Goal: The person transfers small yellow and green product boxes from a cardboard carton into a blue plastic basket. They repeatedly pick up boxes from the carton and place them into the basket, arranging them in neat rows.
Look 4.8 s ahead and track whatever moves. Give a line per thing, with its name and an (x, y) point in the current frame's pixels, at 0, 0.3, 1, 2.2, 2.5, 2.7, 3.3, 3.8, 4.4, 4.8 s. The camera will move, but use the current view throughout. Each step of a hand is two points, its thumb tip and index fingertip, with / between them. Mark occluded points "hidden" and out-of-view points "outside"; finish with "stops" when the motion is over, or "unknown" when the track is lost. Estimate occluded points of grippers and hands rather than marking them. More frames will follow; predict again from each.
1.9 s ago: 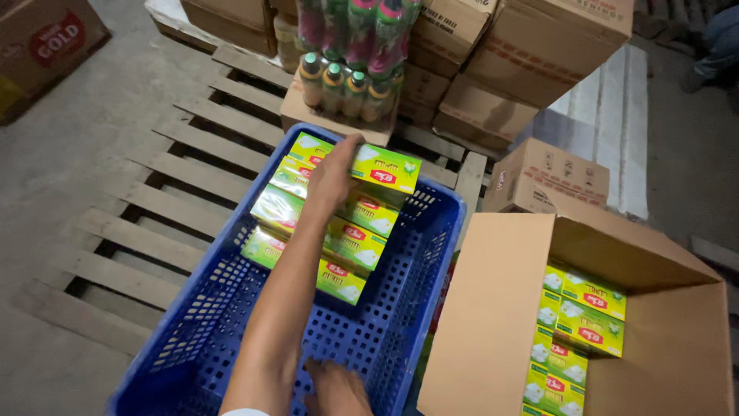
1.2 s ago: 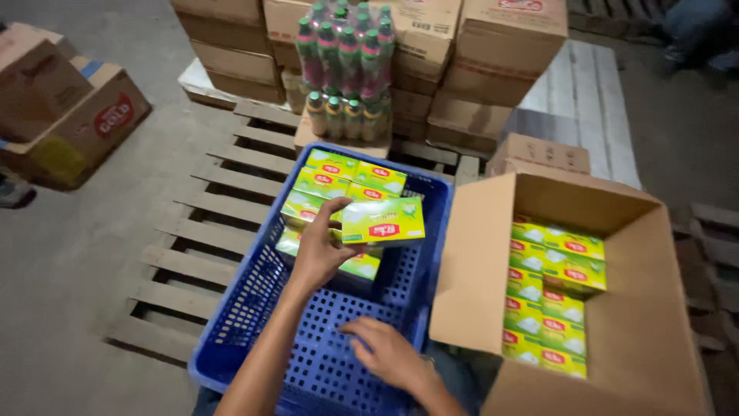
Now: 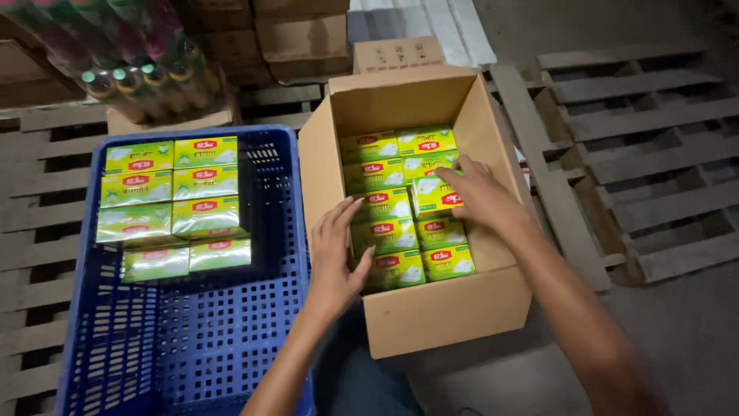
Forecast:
yellow-green product box: (135, 222) (135, 222) (135, 222) (135, 222) (135, 222) (135, 222) (135, 222) (141, 228) (156, 225) (163, 224)
left hand: (371, 251)/(360, 201) (367, 249)/(361, 203) (367, 249)/(362, 207) (343, 320)/(331, 268) (280, 366)/(277, 324) (231, 371)/(219, 338) (199, 353)/(179, 326) (162, 267)/(131, 226) (104, 230)/(101, 211) (116, 226)/(109, 212)
right hand: (457, 215)/(437, 174) (448, 211)/(428, 179) (465, 200)/(424, 173) (400, 178)/(396, 155) (270, 220)/(259, 195) (208, 334)/(199, 319) (237, 368)/(228, 342) (238, 359)/(231, 333) (237, 362)/(228, 338) (246, 359)/(238, 335)

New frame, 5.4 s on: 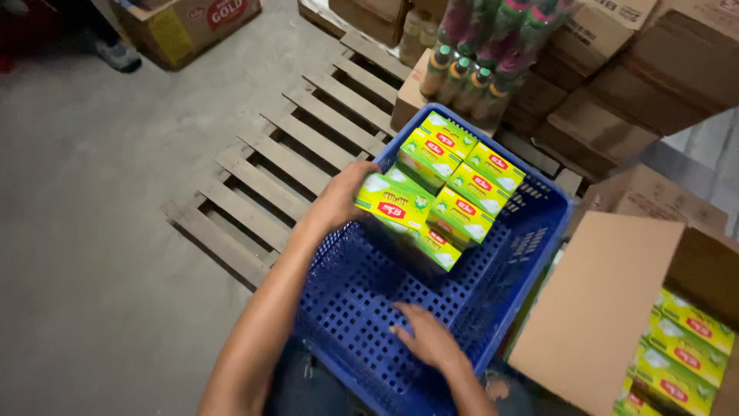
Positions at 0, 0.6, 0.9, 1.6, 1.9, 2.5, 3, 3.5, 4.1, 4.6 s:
yellow-green product box: (394, 205) (594, 370) outside outside (650, 413) (628, 406) (638, 409) (644, 414) outside outside
left hand: (375, 211)/(380, 171) (534, 377)/(555, 314) outside/(728, 398) (651, 413)/(680, 366) (646, 411)/(671, 367) (645, 413)/(673, 372) (645, 412)/(669, 373) (646, 411)/(664, 373) (610, 413)/(614, 366) (410, 344)/(403, 310)
right hand: (394, 329)/(394, 305) outside outside outside/(696, 398) outside/(657, 389) outside outside outside (660, 398)/(674, 375) (463, 336)/(458, 309)

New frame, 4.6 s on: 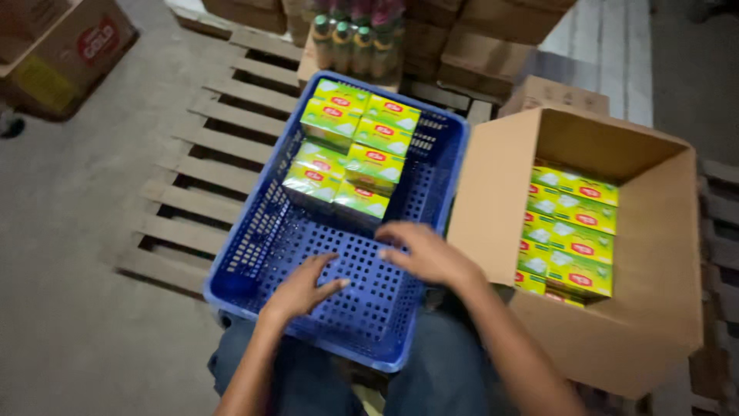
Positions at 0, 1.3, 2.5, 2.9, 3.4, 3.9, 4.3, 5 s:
yellow-green product box: (374, 164) (370, 163) (374, 190) (546, 213) (594, 246) (599, 289) (579, 290) (575, 303)
left hand: (347, 279)/(338, 256) (337, 177)/(352, 143) (355, 220)/(347, 167) (499, 238)/(507, 167) (550, 247)/(570, 179) (552, 239)/(561, 199) (550, 236)/(560, 198) (545, 232)/(560, 199)
right hand: (382, 253)/(374, 233) (346, 295)/(351, 280) (410, 270)/(399, 250) (562, 254)/(575, 205) (586, 255)/(584, 190) (590, 255)/(619, 251) (582, 253)/(607, 263) (578, 301)/(582, 288)

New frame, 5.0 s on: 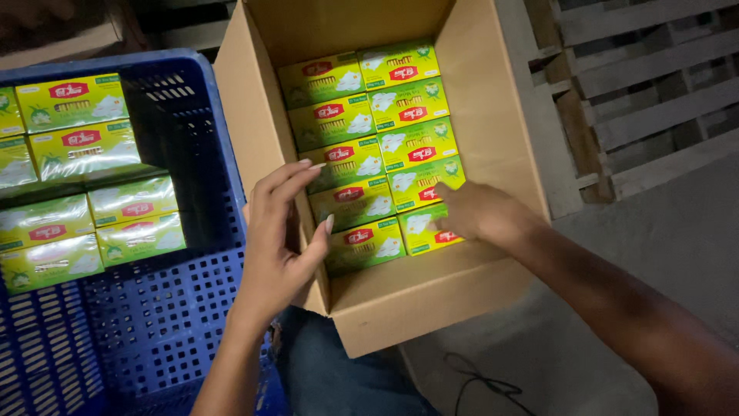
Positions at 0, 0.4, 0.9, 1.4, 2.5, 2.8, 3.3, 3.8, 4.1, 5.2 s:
yellow-green product box: (14, 164) (14, 164) (14, 164) (14, 164) (14, 164) (14, 164) (14, 164) (14, 164) (7, 158) outside
left hand: (329, 219)/(318, 169) (328, 217)/(319, 168) (322, 219)/(315, 172) (323, 227)/(317, 179) (315, 409)/(297, 334) (212, 401)/(190, 357) (183, 388)/(155, 350) (18, 248)/outside outside outside
right hand: (436, 223)/(439, 196) (430, 224)/(430, 193) (428, 226)/(425, 198) (422, 210)/(404, 155) (171, 187)/(139, 130) outside/(80, 398) (198, 336)/(189, 307) (202, 348)/(191, 321) (207, 340)/(195, 311) (181, 350)/(168, 328)

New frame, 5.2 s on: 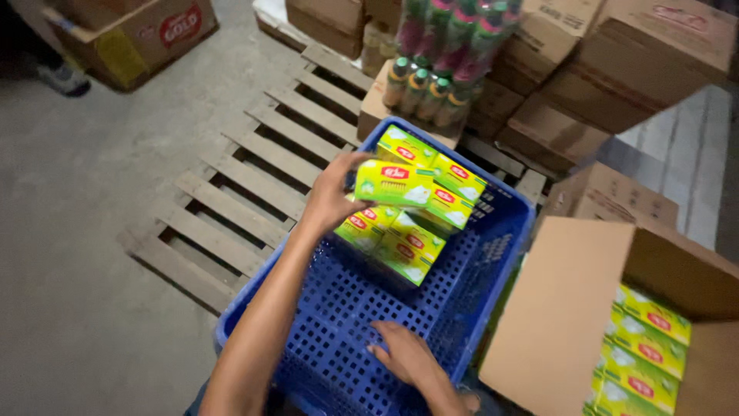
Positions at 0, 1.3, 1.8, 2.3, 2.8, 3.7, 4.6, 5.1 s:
yellow-green product box: (394, 185) (697, 376) (692, 320) (693, 319) (693, 318) (682, 310) stops
left hand: (374, 203)/(370, 157) outside/(677, 414) outside outside outside (384, 353)/(385, 319) (385, 179)/(400, 143) (390, 142)/(398, 134)
right hand: (371, 348)/(371, 325) (692, 397)/(704, 348) (706, 346)/(690, 315) (699, 343)/(684, 305) (667, 319)/(686, 303) (400, 327)/(400, 306) (369, 353)/(362, 333) unknown

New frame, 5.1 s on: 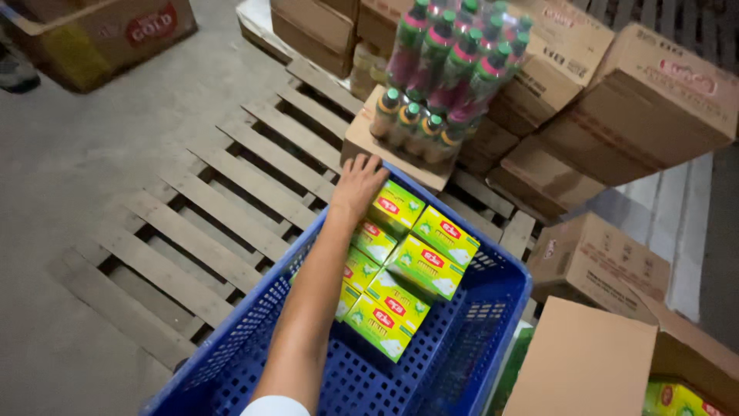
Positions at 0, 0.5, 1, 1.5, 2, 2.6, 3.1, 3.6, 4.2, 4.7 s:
yellow-green product box: (394, 205) (389, 213) (391, 366) outside outside outside outside outside outside outside
left hand: (373, 185)/(383, 177) (367, 233)/(371, 186) (373, 404)/(371, 338) outside outside outside outside outside outside outside

